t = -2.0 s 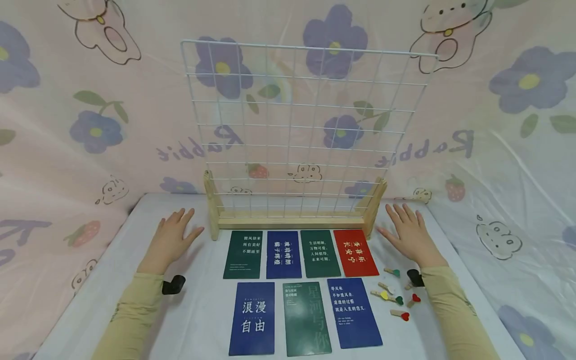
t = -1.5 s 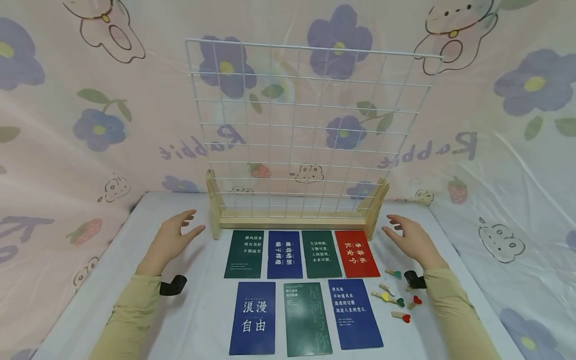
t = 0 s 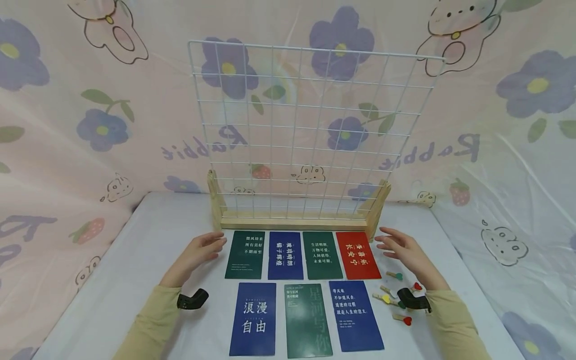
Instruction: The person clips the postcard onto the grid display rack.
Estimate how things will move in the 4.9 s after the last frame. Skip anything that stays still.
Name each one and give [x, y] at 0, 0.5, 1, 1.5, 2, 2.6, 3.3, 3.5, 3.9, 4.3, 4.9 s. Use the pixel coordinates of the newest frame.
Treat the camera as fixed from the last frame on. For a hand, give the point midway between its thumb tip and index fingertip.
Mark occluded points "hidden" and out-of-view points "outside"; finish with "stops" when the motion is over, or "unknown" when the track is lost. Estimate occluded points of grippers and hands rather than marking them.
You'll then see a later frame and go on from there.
dark green postcard with white text: [246, 255] [246, 255] [246, 255] [246, 255] [245, 254] [245, 253] [241, 251] [239, 251] [237, 251] [236, 252] [234, 243]
left hand: [225, 239] [232, 240] [236, 241] [238, 244] [238, 249] [237, 248] [234, 246] [231, 245] [228, 245] [226, 246] [221, 239]
right hand: [384, 233] [379, 236] [377, 237] [375, 239] [375, 241] [380, 244] [391, 241] [394, 243] [403, 246] [406, 248] [408, 254]

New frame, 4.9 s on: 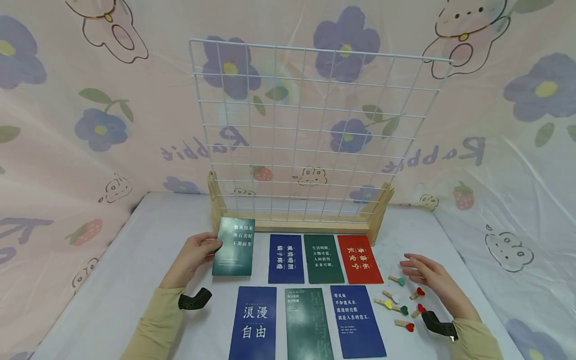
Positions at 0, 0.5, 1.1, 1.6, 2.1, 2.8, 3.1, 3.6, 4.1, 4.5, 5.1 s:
dark green postcard with white text: [234, 246] [233, 242] [234, 239] [235, 238] [236, 237] [237, 237] [237, 237] [238, 237] [238, 237] [237, 234] [239, 232]
wooden clip with teal heart: [397, 280] [397, 280] [397, 280] [397, 280] [397, 280] [395, 280] [395, 280] [396, 275] [391, 265] [384, 258] [367, 249]
left hand: [221, 241] [220, 238] [221, 234] [222, 232] [222, 231] [223, 233] [223, 233] [224, 233] [224, 232] [223, 230] [225, 226]
right hand: [411, 258] [410, 263] [404, 270] [403, 278] [402, 281] [401, 285] [402, 286] [402, 279] [395, 267] [388, 258] [375, 246]

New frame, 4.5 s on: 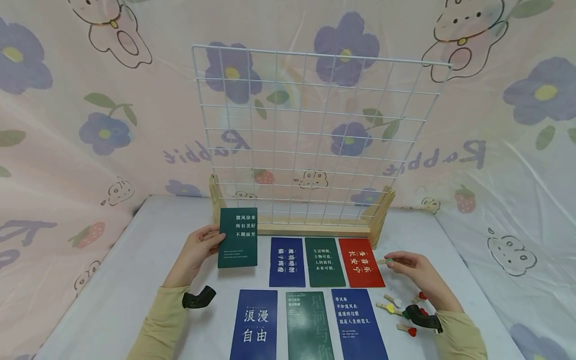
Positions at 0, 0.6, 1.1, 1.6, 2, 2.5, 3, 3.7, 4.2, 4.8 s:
dark green postcard with white text: [239, 237] [240, 234] [240, 229] [241, 227] [241, 224] [241, 220] [242, 216] [242, 210] [245, 203] [245, 195]
wooden clip with teal heart: [385, 261] [368, 251] [356, 246] [348, 241] [341, 237] [332, 229] [324, 221] [314, 212] [306, 203] [299, 188]
left hand: [224, 232] [226, 229] [225, 225] [225, 223] [225, 221] [226, 217] [228, 212] [226, 205] [229, 199] [229, 190]
right hand: [389, 261] [376, 249] [362, 244] [354, 239] [347, 234] [337, 228] [328, 219] [320, 209] [312, 200] [305, 185]

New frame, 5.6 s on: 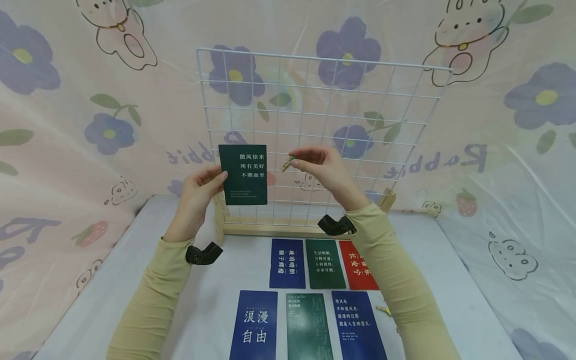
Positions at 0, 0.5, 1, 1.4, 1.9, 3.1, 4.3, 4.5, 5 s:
dark green postcard with white text: [244, 175] [241, 155] [240, 147] [238, 137] [242, 126] [239, 116] stops
wooden clip with teal heart: [287, 164] [279, 149] [278, 134] [273, 117] [266, 100] [252, 80] [245, 80] stops
left hand: [227, 170] [223, 150] [222, 142] [220, 132] [224, 119] [221, 110] stops
right hand: [293, 160] [285, 144] [284, 127] [279, 111] [274, 93] [258, 70] [249, 68] stops

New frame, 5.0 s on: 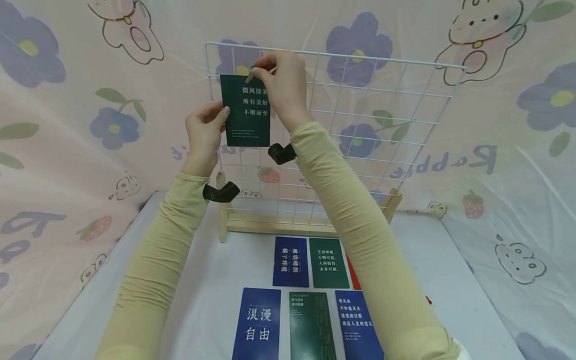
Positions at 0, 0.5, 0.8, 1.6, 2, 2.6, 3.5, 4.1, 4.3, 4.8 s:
left hand: [229, 103] [228, 105] [226, 106] [219, 108] [228, 115] [239, 143] [246, 190] [254, 219] [257, 227] [259, 234]
right hand: [253, 64] [259, 63] [268, 65] [282, 71] [300, 81] [318, 128] [341, 187] [351, 209] [356, 215] [364, 229]

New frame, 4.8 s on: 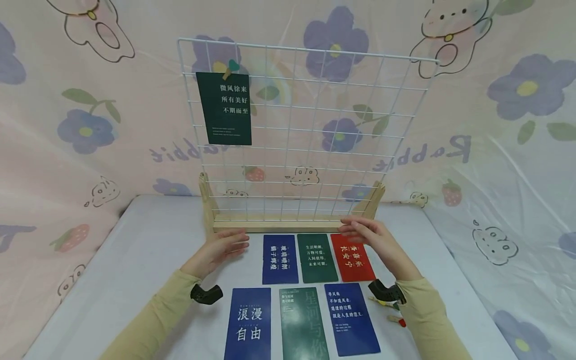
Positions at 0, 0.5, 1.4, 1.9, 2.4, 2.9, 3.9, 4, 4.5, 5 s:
left hand: [245, 235] [252, 239] [266, 239] [268, 241] [268, 243] [268, 245] [267, 246] stops
right hand: [349, 223] [352, 234] [363, 241] [373, 247] [381, 251] [384, 254] [386, 254] [389, 254] [407, 257] [421, 262]

